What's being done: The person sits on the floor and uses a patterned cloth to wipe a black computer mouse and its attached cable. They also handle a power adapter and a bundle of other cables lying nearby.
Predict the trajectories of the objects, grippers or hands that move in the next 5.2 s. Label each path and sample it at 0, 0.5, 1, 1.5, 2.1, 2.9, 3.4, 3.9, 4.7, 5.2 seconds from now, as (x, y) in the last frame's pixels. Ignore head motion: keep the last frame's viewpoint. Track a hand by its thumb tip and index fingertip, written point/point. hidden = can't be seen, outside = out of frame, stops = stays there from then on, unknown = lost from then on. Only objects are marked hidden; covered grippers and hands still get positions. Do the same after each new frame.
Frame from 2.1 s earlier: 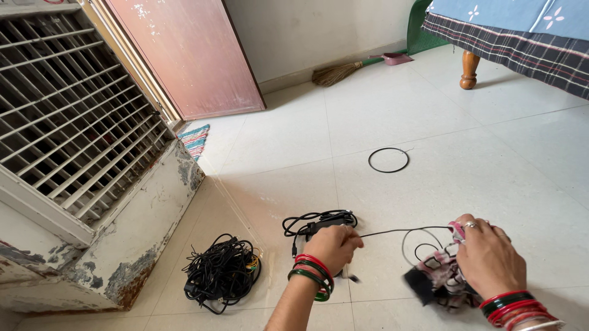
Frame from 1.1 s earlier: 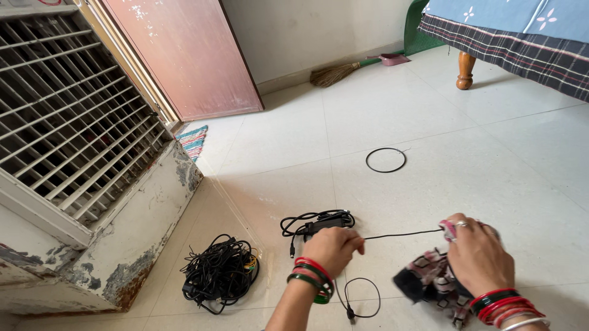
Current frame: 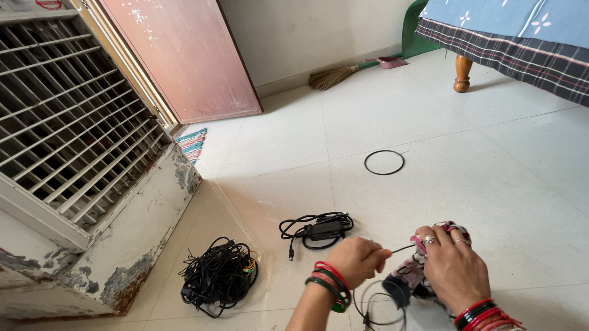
pink, white and black patterned cloth: (416, 265) (448, 264) (421, 266) (419, 252) (393, 240) (387, 239) (399, 243) (429, 245) (400, 220) (423, 252)
black wired computer mouse: (403, 249) (407, 214) (418, 240) (396, 252) (361, 229) (347, 227) (355, 235) (355, 233) (399, 244) (407, 247)
left hand: (390, 251)/(376, 272) (367, 262)/(361, 268) (402, 252)/(406, 264) (383, 236)/(385, 252) (371, 225)/(368, 220) (334, 216)/(339, 208) (341, 217)/(353, 215) (362, 221)/(362, 221) (392, 216)/(397, 221) (397, 215)/(404, 232)
right hand: (431, 251)/(425, 237) (460, 242)/(461, 226) (443, 245)/(437, 232) (425, 237)/(428, 223) (397, 274)/(386, 263) (408, 242)/(396, 230) (438, 214)/(421, 217) (457, 217)/(446, 219) (411, 225)/(416, 212) (423, 227)/(420, 221)

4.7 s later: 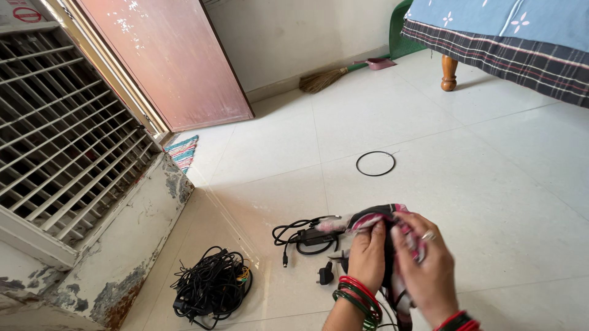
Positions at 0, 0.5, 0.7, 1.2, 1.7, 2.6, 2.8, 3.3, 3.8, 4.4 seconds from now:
pink, white and black patterned cloth: (387, 222) (410, 254) (439, 268) (443, 210) (428, 259) (443, 211) (447, 272) (440, 272) (408, 249) (384, 270)
black wired computer mouse: (387, 246) (395, 249) (424, 250) (435, 237) (400, 233) (405, 224) (427, 234) (415, 227) (378, 197) (354, 193)
left hand: (379, 219)/(385, 223) (384, 218)/(392, 234) (410, 221)/(416, 235) (444, 238)/(420, 218) (381, 211)/(389, 206) (417, 225)/(411, 230) (441, 241)/(421, 227) (429, 234)/(416, 221) (399, 205)/(383, 202) (364, 190)/(356, 192)
right hand: (397, 227)/(401, 214) (409, 228)/(406, 222) (442, 219)/(428, 214) (461, 209)/(444, 209) (435, 213)/(419, 207) (425, 228)/(420, 209) (457, 211)/(437, 203) (448, 209)/(425, 202) (387, 237)/(400, 207) (361, 253)/(364, 227)

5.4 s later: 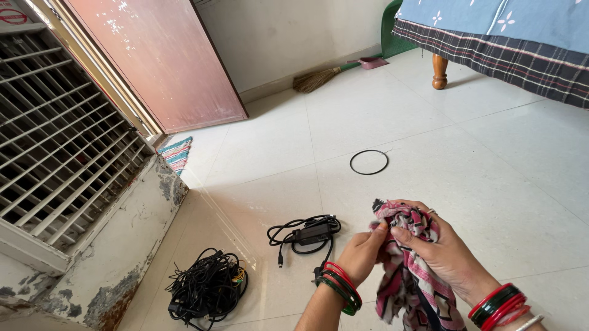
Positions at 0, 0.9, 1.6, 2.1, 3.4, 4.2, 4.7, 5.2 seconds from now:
pink, white and black patterned cloth: (410, 262) (399, 261) (433, 254) (401, 248) (402, 249) (402, 253) (406, 251) (437, 237)
black wired computer mouse: hidden (338, 316) (384, 315) (386, 308) (390, 307) (392, 309) (393, 309) (384, 305)
left hand: (383, 224)/(390, 253) (377, 238)/(380, 245) (348, 249)/(345, 250) (393, 248)/(389, 239) (399, 245)/(398, 264) (387, 268)/(350, 246) (394, 265)/(390, 263) (359, 271)/(351, 255)
right hand: (394, 226)/(388, 210) (385, 254)/(377, 220) (430, 238)/(430, 209) (398, 249)/(393, 211) (406, 250)/(401, 223) (398, 261)/(395, 228) (405, 259)/(398, 226) (437, 243)/(436, 218)

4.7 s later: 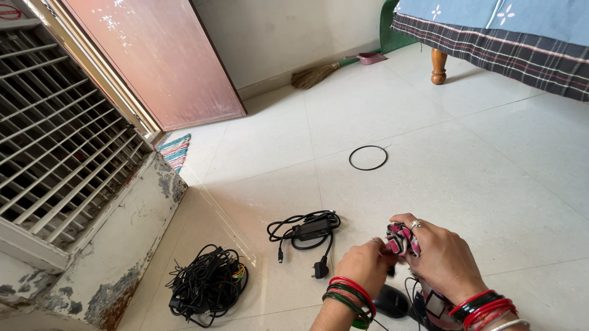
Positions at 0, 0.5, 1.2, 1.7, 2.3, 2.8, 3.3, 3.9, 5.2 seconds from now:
pink, white and black patterned cloth: (403, 244) (434, 230) (428, 230) (414, 254) (428, 242) (424, 254) (424, 255) (408, 263) (424, 270)
black wired computer mouse: (390, 301) (381, 298) (378, 297) (383, 299) (377, 296) (377, 296) (380, 298) hidden (383, 301)
left hand: (391, 258)/(387, 256) (357, 264)/(348, 249) (339, 238)/(344, 255) (392, 249)/(388, 264) (345, 231)/(340, 237) (367, 237)/(367, 234) (358, 227)/(363, 217) (393, 257)/(395, 255) (386, 252)/(389, 262)
right hand: (402, 251)/(395, 219) (433, 235)/(432, 211) (435, 238)/(434, 209) (413, 250)/(402, 222) (426, 244)/(428, 222) (411, 248)/(410, 228) (431, 224)/(417, 223) (409, 234)/(400, 229) (429, 224)/(420, 229)

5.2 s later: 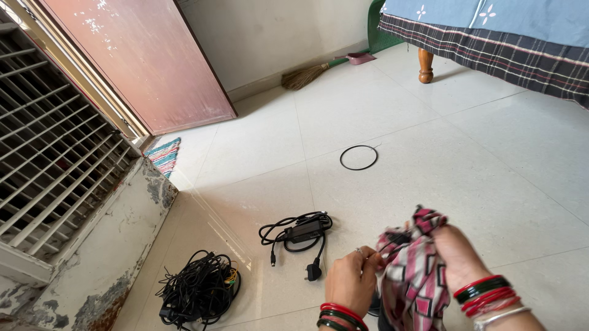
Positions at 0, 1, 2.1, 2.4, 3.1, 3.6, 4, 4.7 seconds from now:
pink, white and black patterned cloth: (414, 268) (414, 279) (402, 288) (402, 283) (409, 280) (397, 282) (419, 261) (403, 283)
black wired computer mouse: (375, 302) (375, 294) (376, 316) (377, 322) (361, 314) (365, 303) (368, 295) hidden
left hand: (376, 253)/(379, 262) (369, 258)/(374, 263) (375, 258)/(376, 259) (370, 261)/(374, 261) (363, 266)/(362, 269) (369, 256)/(370, 257) (360, 269)/(357, 270) (378, 253)/(377, 260)
right hand: (418, 223)/(410, 228) (408, 225)/(403, 231) (397, 235)/(392, 236) (395, 237)/(390, 240) (412, 223)/(407, 222) (389, 236)/(379, 232) (425, 210)/(417, 208) (394, 229)/(384, 233)

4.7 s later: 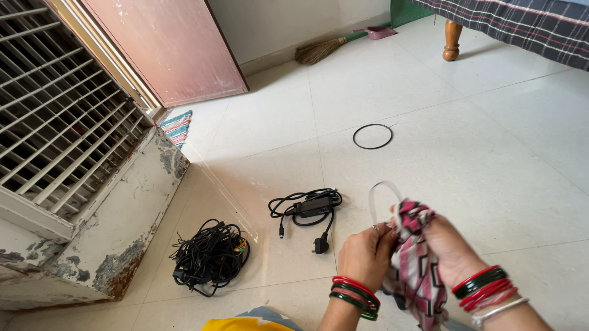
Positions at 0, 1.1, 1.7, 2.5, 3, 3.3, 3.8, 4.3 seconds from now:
pink, white and black patterned cloth: (416, 262) (408, 263) (427, 250) (412, 258) (432, 245) (433, 243) (391, 235) (423, 226)
black wired computer mouse: hidden hidden (382, 280) (385, 281) (388, 281) (379, 257) (387, 272) (407, 272)
left hand: (394, 231)/(392, 238) (389, 236)/(388, 238) (388, 244)/(388, 250) (391, 228)/(391, 231) (388, 253)/(384, 244) (366, 236)/(362, 222) (366, 218)/(385, 225) (407, 231)/(415, 248)
right hand: (411, 208)/(400, 212) (403, 209)/(388, 215) (439, 197)/(434, 201) (409, 211)/(400, 217) (445, 185)/(436, 189) (446, 187)/(437, 190) (389, 230)/(384, 208) (426, 214)/(420, 208)

